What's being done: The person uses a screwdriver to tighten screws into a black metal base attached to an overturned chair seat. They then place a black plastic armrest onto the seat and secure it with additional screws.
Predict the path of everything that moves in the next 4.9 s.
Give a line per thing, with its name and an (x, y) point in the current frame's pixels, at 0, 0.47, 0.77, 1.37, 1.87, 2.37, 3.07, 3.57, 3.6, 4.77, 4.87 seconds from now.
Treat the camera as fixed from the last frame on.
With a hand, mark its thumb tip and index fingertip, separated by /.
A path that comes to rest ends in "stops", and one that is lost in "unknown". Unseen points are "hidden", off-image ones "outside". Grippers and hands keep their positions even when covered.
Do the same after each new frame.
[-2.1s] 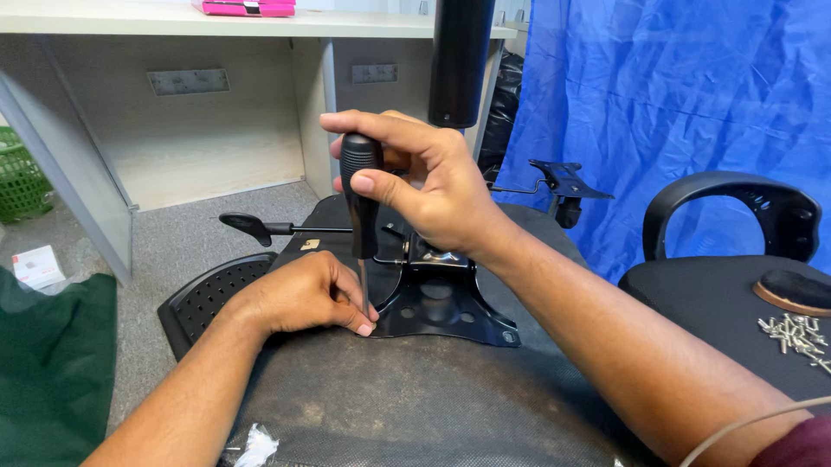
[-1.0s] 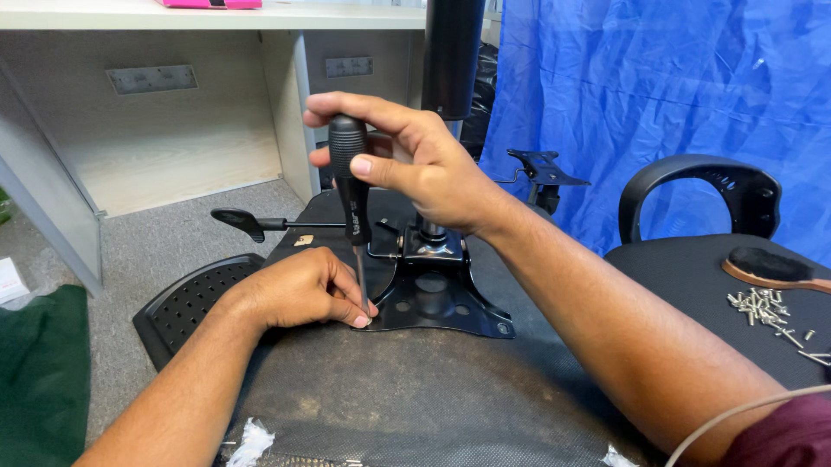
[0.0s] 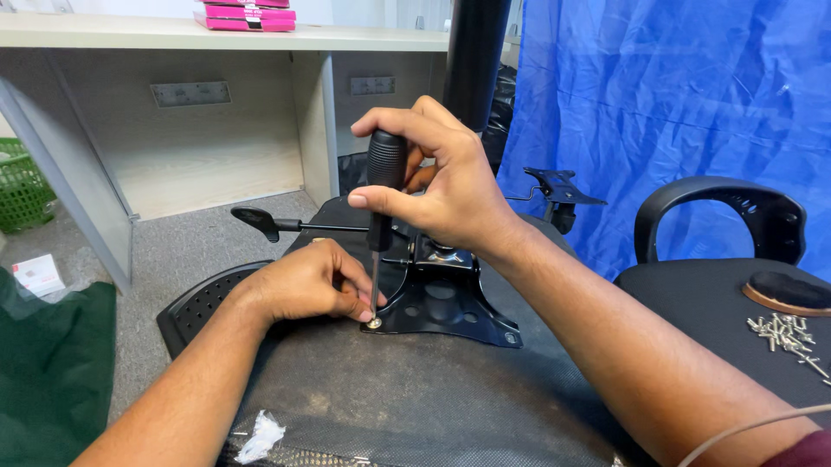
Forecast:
black-handled screwdriver: (382, 223) (381, 219) (381, 222) (389, 221) (384, 223) (383, 222) (363, 226) (387, 228) stops
left hand: (369, 318)/(372, 310) (387, 247)/(393, 222) (390, 234)/(388, 223) (404, 238)/(393, 223) (388, 234)/(402, 221) (423, 229)/(397, 229) (411, 251)/(380, 239) (385, 295)/(380, 290) (385, 298)/(381, 290) (372, 345)/(375, 326) (370, 344)/(373, 327)
right hand: (355, 200)/(357, 131) (364, 179)/(360, 134) (374, 162)/(359, 118) (369, 167)/(381, 130) (372, 178)/(365, 119) (390, 165)/(366, 107) (341, 188)/(317, 125) (389, 175)/(365, 114) (391, 175)/(366, 115) (390, 161)/(370, 113) (398, 172)/(375, 120)

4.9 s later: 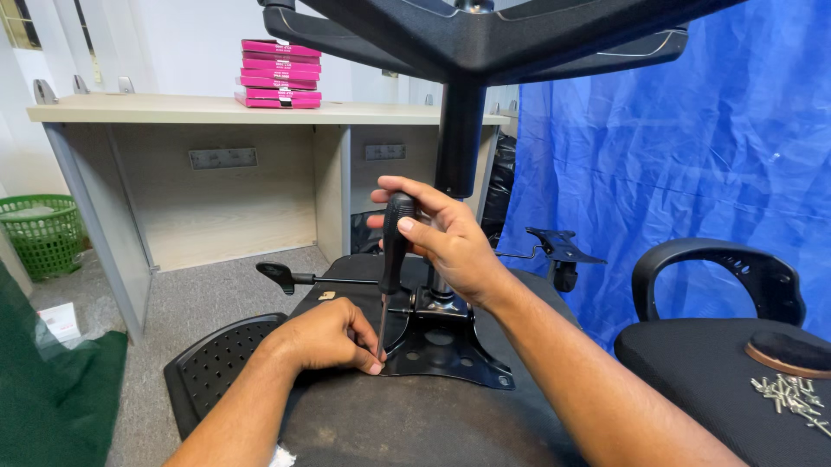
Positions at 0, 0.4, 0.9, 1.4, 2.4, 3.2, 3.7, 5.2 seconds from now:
left hand: (375, 375)/(378, 361) (375, 369)/(377, 364) (370, 363)/(375, 361) (363, 361)/(371, 357) (366, 364)/(361, 363) (376, 373)/(364, 365) (375, 373)/(373, 365) (378, 374)/(374, 364)
right hand: (401, 226)/(384, 186) (380, 229)/(389, 195) (382, 230)/(388, 193) (385, 216)/(395, 179) (397, 228)/(394, 188) (376, 226)/(376, 195) (371, 229)/(377, 194) (385, 220)/(374, 182)

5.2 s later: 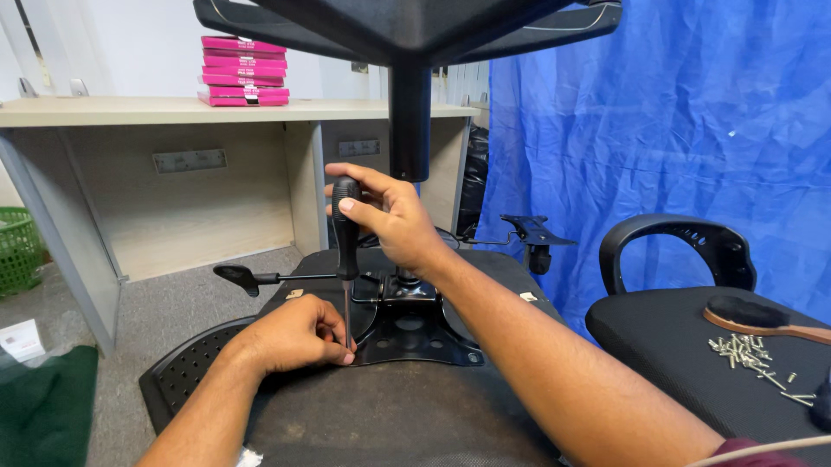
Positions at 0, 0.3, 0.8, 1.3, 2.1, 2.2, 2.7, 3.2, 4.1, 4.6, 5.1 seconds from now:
right hand: (342, 206)/(329, 169) (347, 208)/(339, 166) (343, 211)/(347, 172) (347, 228)/(335, 168) (361, 207)/(353, 169) (356, 209)/(356, 168) (363, 200)/(343, 168) (343, 200)/(338, 172) (352, 206)/(359, 181) (352, 214)/(356, 176) (347, 217)/(345, 171)

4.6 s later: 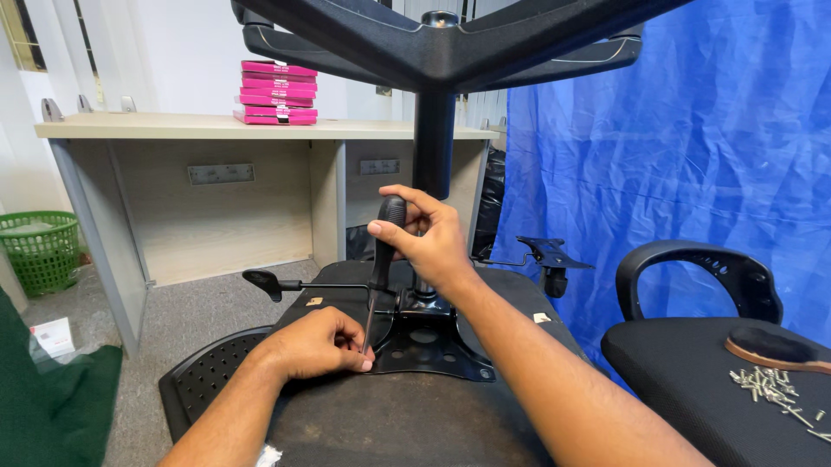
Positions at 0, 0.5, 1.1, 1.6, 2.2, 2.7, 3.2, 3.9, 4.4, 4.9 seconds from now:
black-handled screwdriver: (380, 274) (378, 274) (376, 275) (370, 275) (378, 273) (383, 276) (372, 277) (360, 278) stops
left hand: (367, 369)/(355, 366) (366, 369)/(356, 363) (363, 369)/(359, 365) (361, 368)/(343, 366) (362, 366)/(367, 362) (363, 367)/(372, 360) (360, 371)/(366, 361) (351, 365)/(363, 361) stops
right hand: (376, 228)/(381, 193) (371, 231)/(372, 189) (363, 223)/(367, 186) (353, 227)/(354, 186) (379, 230)/(375, 183) (386, 229)/(388, 185) (380, 236)/(366, 189) (363, 242)/(361, 192) (363, 233)/(367, 188) (369, 245)/(377, 193)

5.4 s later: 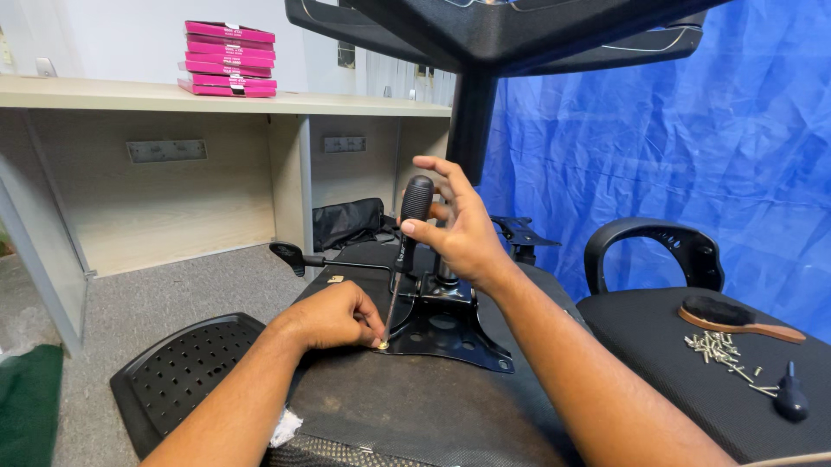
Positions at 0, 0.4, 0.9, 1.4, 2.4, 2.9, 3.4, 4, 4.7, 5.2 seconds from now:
right hand: (405, 229)/(419, 166) (408, 214)/(403, 165) (404, 213)/(404, 170) (396, 204)/(380, 170) (385, 213)/(393, 175) (388, 226)/(401, 179) (391, 221)/(398, 179) (395, 211)/(404, 181) (394, 210)/(396, 177) (391, 210)/(393, 183)

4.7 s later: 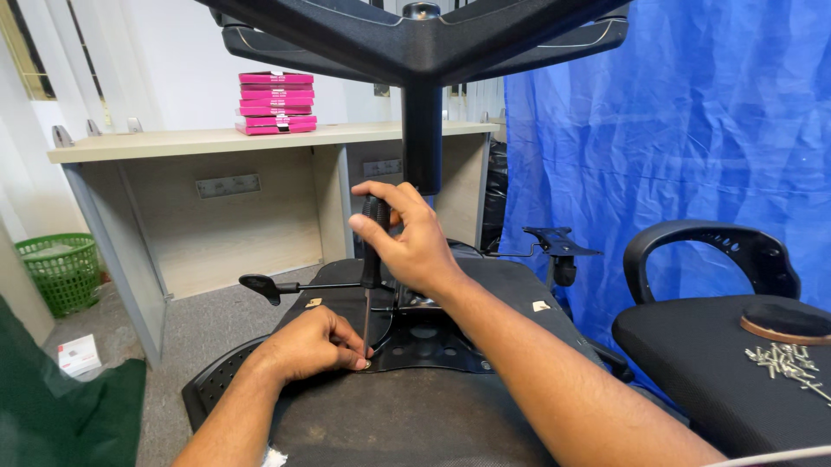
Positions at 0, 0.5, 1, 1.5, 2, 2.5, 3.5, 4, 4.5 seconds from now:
right hand: (355, 224)/(356, 193) (352, 224)/(354, 199) (368, 218)/(356, 191) (371, 225)/(353, 188) (361, 229)/(341, 190) (354, 232)/(339, 188) (365, 235)/(369, 197) (363, 241)/(362, 196) (360, 234)/(357, 184)

